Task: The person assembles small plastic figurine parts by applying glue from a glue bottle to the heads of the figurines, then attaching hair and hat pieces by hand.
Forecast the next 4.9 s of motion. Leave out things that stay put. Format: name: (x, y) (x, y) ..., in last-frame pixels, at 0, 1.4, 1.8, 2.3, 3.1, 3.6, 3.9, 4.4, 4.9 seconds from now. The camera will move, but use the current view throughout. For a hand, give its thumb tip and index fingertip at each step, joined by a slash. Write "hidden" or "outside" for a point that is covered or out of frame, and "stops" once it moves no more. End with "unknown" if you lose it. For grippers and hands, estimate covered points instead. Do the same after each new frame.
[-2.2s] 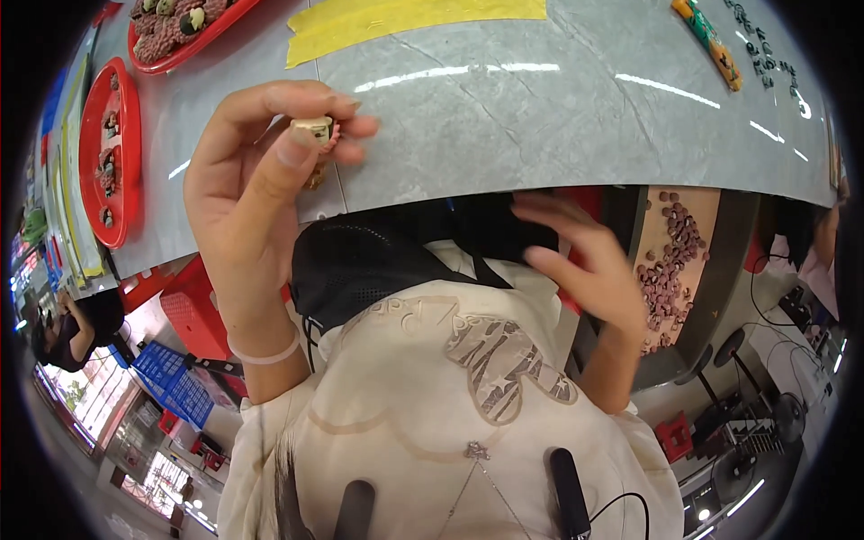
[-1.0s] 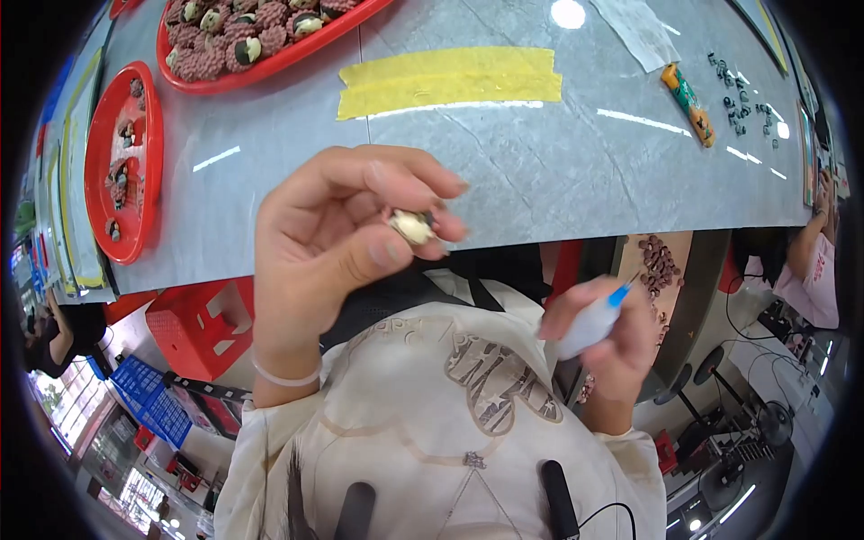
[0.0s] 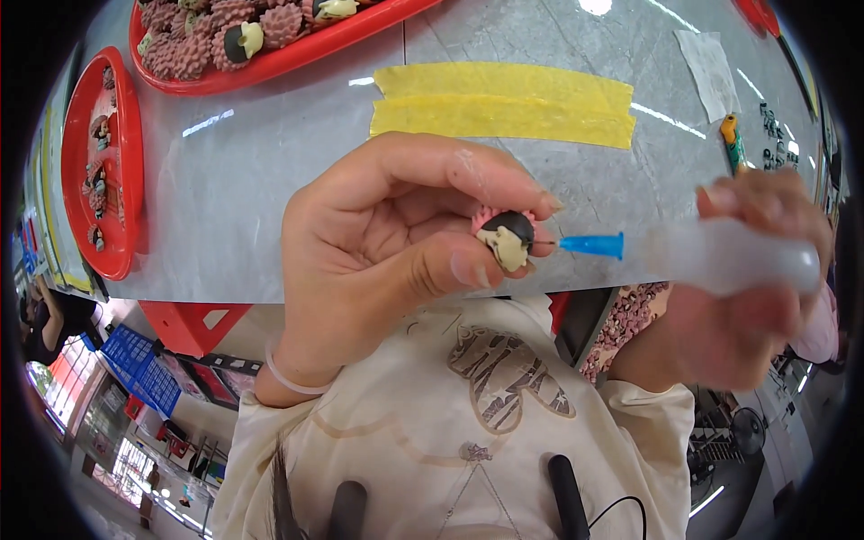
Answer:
figurine head with pink hat: (505, 236) (411, 233) (534, 265) (563, 277) (166, 121) (81, 104) stops
glue bottle with blue needle tip: (722, 256) (698, 134) (698, 134) (698, 134) (698, 134) (725, 154) (743, 184) (773, 286) (752, 292)
small blue-gray figurine body: hidden (786, 162) (708, 308) (623, 308) hidden hidden hidden hidden hidden
figurine head with pink hat: hidden hidden hidden hidden hidden hidden hidden (554, 268) (585, 280)
left hand: (507, 259)/(494, 170) (505, 271)/(474, 187) (606, 326)/(560, 217) (599, 354)/(560, 240) unknown
right hand: (774, 313)/(741, 182) (792, 180)/(794, 163) (721, 327)/(712, 294) (605, 331)/(663, 311) (774, 328)/(796, 240) (705, 154)/(718, 112) (728, 181)/(738, 137) (775, 317)/(778, 211) (791, 328)/(771, 211)

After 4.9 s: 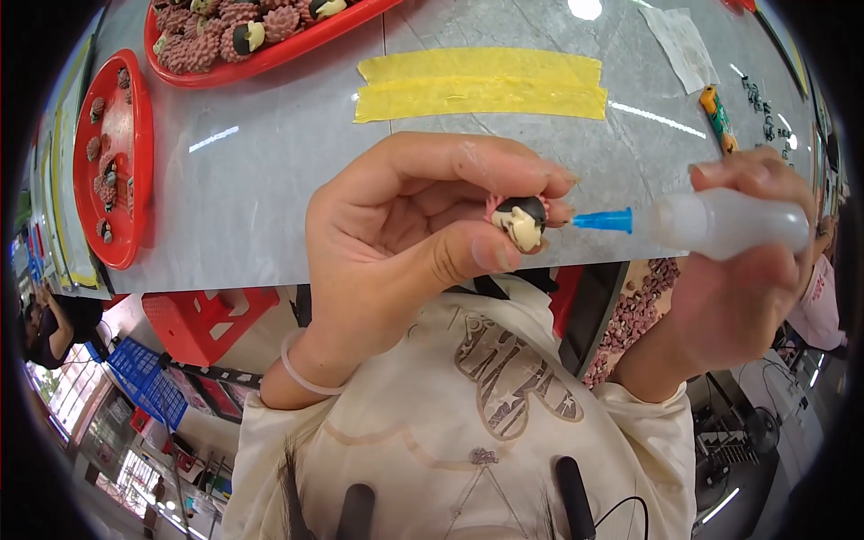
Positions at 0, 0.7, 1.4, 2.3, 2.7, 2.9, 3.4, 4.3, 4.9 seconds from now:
glue bottle with blue needle tip: (722, 223) (748, 176) (676, 127) (676, 127) (676, 127) (676, 127) (676, 127) (733, 220) (763, 286)
figurine head with pink hat: (518, 221) (515, 206) (501, 206) (571, 278) (564, 264) (515, 242) hidden hidden hidden
small blue-gray figurine body: hidden hidden (759, 144) (619, 287) (591, 267) (519, 269) hidden hidden hidden
figurine head with pink hat: hidden hidden hidden hidden hidden hidden hidden (518, 226) (526, 251)
left hand: (530, 267)/(506, 162) (527, 232)/(492, 152) (507, 230)/(471, 167) (568, 305)/(537, 212) (563, 338)/(542, 228) (565, 330)/(533, 203) (270, 44)/outside (527, 262)/(502, 173) (538, 288)/(519, 206)
right hand: (785, 271)/(741, 152) (761, 212)/(758, 155) (761, 154)/(765, 142) (600, 327)/(647, 289) (603, 277)/(628, 277) (562, 295)/(585, 277) (699, 154)/(728, 103) (789, 253)/(731, 151) (785, 263)/(776, 187)

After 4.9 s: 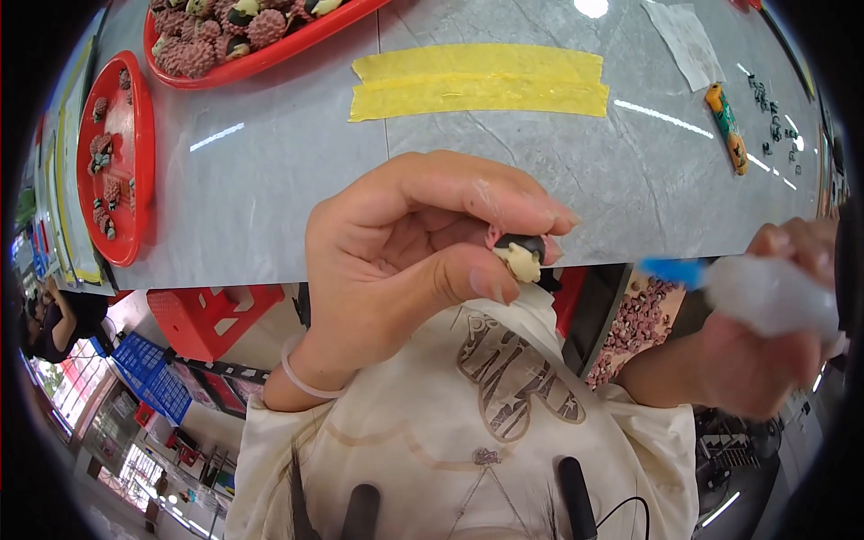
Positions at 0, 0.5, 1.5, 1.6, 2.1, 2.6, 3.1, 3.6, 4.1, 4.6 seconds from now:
glue bottle with blue needle tip: (767, 294) (724, 153) (687, 141) (670, 140) (671, 147) stops
figurine head with pink hat: (518, 255) (526, 251) (537, 239) (526, 236) (538, 242) (576, 264) (561, 288) (538, 228) (83, 166) hidden
small blue-gray figurine body: hidden hidden hidden hidden (779, 174) (629, 269) (596, 289) (545, 250) (83, 196) hidden
left hand: (528, 294)/(513, 208) (537, 258)/(517, 208) (524, 248)/(537, 196) (515, 243)/(508, 194) (529, 256)/(522, 197) (578, 292)/(538, 196) (553, 338)/(532, 254) (581, 317)/(552, 184) (104, 179)/(81, 128) outside
right hand: (790, 269)/(783, 190) (710, 173)/(737, 124) (656, 170)/(683, 120) (666, 173)/(686, 126) (792, 184)/(791, 166) (623, 306)/(662, 256) (585, 302)/(641, 286) (566, 289)/(600, 258) (741, 297)/(752, 239) (736, 216)/(744, 195)

